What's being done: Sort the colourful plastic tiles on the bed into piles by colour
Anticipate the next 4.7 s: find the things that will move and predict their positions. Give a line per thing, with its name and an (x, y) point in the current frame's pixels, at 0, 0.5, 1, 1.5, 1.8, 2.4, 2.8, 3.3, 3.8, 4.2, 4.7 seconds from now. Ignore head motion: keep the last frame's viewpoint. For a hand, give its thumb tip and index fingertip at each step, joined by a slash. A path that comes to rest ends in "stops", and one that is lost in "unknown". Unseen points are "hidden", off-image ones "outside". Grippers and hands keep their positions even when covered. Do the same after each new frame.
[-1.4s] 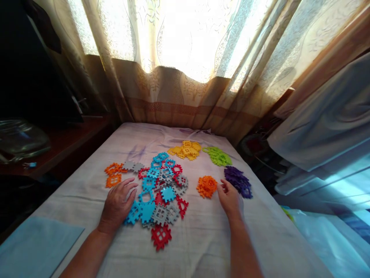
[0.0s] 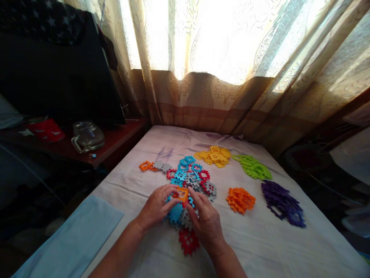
orange square window tile: (183, 195) (227, 187) (239, 196) hidden hidden hidden hidden hidden hidden hidden hidden
orange open-frame tile: (146, 166) (146, 166) (146, 166) (148, 165) (149, 166) (193, 197) (243, 192) (240, 194) hidden hidden hidden
orange triangular tile: (153, 168) (153, 168) (153, 168) (153, 168) (153, 168) (153, 168) (153, 168) (152, 166) (150, 168) (170, 183) (223, 187)
left hand: (176, 198)/(177, 196) (160, 183)/(160, 176) (140, 170)/(138, 165) (144, 169)/(145, 165) (146, 171)/(147, 168) (184, 192)/(186, 191) (148, 171)/(143, 164) (149, 169)/(145, 166) (146, 170)/(144, 168) (164, 186)/(163, 180) (194, 205)/(194, 190)
right hand: (191, 204)/(188, 189) (231, 192)/(227, 191) (255, 196)/(258, 193) (242, 194)/(241, 189) (227, 193)/(224, 189) (200, 198)/(196, 196) (249, 193)/(246, 190) (252, 196)/(248, 193) (233, 193)/(229, 190) (206, 197)/(205, 186) (225, 192)/(223, 184)

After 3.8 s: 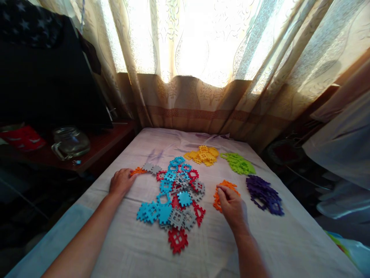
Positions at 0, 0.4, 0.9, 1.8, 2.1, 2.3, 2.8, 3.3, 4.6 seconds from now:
orange triangular tile: (138, 171) (158, 185) (209, 184) (215, 179) (216, 175) (214, 177) stops
pile of orange tiles: (226, 193) (226, 193) (226, 193) (223, 174) (225, 170) (226, 172) (228, 177) stops
heap of mixed red, grey and blue tiles: (177, 198) (177, 198) (177, 198) (177, 198) (177, 198) (177, 198) (164, 186) (162, 184) (161, 189)
left hand: (135, 174)/(133, 172) (153, 188)/(152, 183) (183, 204)/(182, 190) (174, 209)/(177, 199) (174, 209)/(178, 200) (173, 205)/(177, 199) (173, 215)/(174, 202) (168, 212)/(165, 189) (161, 231)/(166, 222)
right hand: (219, 190)/(216, 187) (193, 196)/(192, 185) (211, 190)/(210, 182) (215, 181)/(217, 173) (217, 175)/(220, 168) (213, 181)/(215, 171) (180, 189)/(180, 180) (170, 164)/(172, 160) (189, 221)/(189, 208)

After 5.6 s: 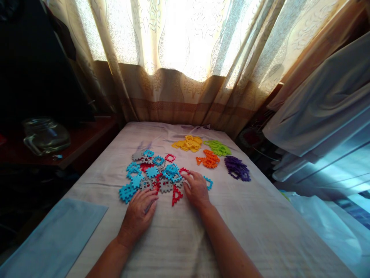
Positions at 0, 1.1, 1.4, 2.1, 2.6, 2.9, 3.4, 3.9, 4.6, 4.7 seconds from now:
small blue tile: (177, 178) (206, 179) (208, 176) (208, 176) hidden hidden hidden hidden hidden hidden
blue cut-out tile: (171, 169) (171, 169) (171, 169) (175, 167) (208, 174) (206, 173) (206, 173) hidden hidden hidden
blue square window tile: hidden (170, 174) (170, 174) (170, 174) (170, 174) (170, 174) (169, 172) (175, 172) (201, 169) (202, 174)
left hand: (154, 202)/(158, 198) (155, 203)/(157, 199) (154, 203)/(158, 199) (155, 203)/(158, 198) (182, 205)/(185, 189) (178, 201)/(179, 190) (165, 198)/(169, 190) stops
right hand: (186, 183)/(182, 176) (211, 179)/(208, 178) (189, 175)/(185, 171) (180, 168)/(177, 167) (209, 175)/(204, 172) (199, 170)/(196, 170) (167, 178)/(169, 174) (180, 168)/(179, 170) (202, 166)/(199, 164) (203, 168)/(200, 168)

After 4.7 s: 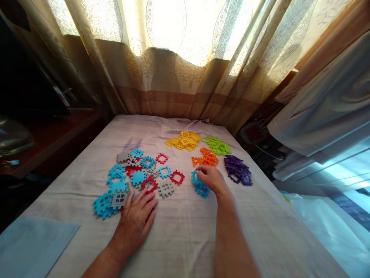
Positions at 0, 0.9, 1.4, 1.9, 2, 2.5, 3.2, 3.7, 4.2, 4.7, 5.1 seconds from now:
blue square frame tile: (165, 172) (164, 175) (168, 171) (203, 178) (203, 180) hidden hidden hidden hidden hidden hidden
solid blue square tile: (118, 188) (118, 188) (118, 188) (118, 188) (118, 188) (118, 188) (118, 188) (117, 190) (164, 190) (192, 189) (192, 189)
right hand: (199, 172)/(195, 171) (166, 178)/(164, 177) (172, 174)/(168, 174) (209, 176)/(204, 170) (209, 174)/(205, 169) (200, 170)/(198, 168) (191, 172)/(190, 168) (194, 170)/(192, 167) (211, 163)/(208, 161) (220, 159)/(216, 157) (233, 161)/(223, 166)

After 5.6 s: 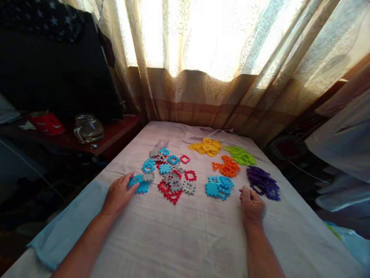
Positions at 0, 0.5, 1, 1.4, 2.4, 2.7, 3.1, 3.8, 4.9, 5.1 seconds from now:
blue square window tile: (136, 181) (139, 183) (142, 184) (193, 190) (222, 191) (222, 191) (222, 191) hidden hidden hidden
solid blue square tile: (142, 188) (142, 188) (142, 188) (142, 188) (141, 187) (140, 187) (153, 179) (223, 184) stops
left hand: (137, 183)/(135, 174) (142, 184)/(142, 176) (138, 187)/(145, 179) (195, 197)/(195, 179) (152, 192)/(152, 179) (141, 191)/(140, 179) (155, 185)/(153, 173) (222, 192)/(221, 177) (161, 173)/(162, 163) (162, 171)/(160, 165)
right hand: (244, 185)/(239, 192) (242, 182)/(237, 190) (240, 182)/(235, 189) (241, 182)/(235, 189) (239, 182)/(234, 189) stops

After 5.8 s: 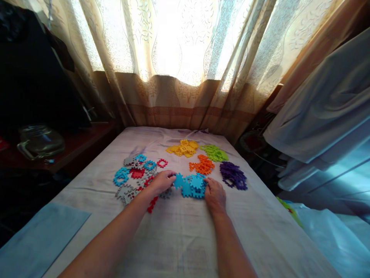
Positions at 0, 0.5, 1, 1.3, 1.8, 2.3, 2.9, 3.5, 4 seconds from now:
small blue cut-out tile: (123, 171) (123, 171) (123, 171) (122, 174) (126, 172) (187, 174) (183, 179) hidden hidden
blue ring-shaped tile: (149, 165) (149, 165) (149, 165) (149, 165) (149, 165) (149, 165) (151, 166) (180, 171) (183, 178)
left hand: (174, 177)/(178, 176) (172, 179)/(175, 176) (151, 188)/(154, 185) (123, 181)/(123, 173) (126, 172)/(126, 170) (185, 174)/(183, 171) (155, 171)/(155, 166) (178, 177)/(177, 167) (170, 174)/(170, 166)

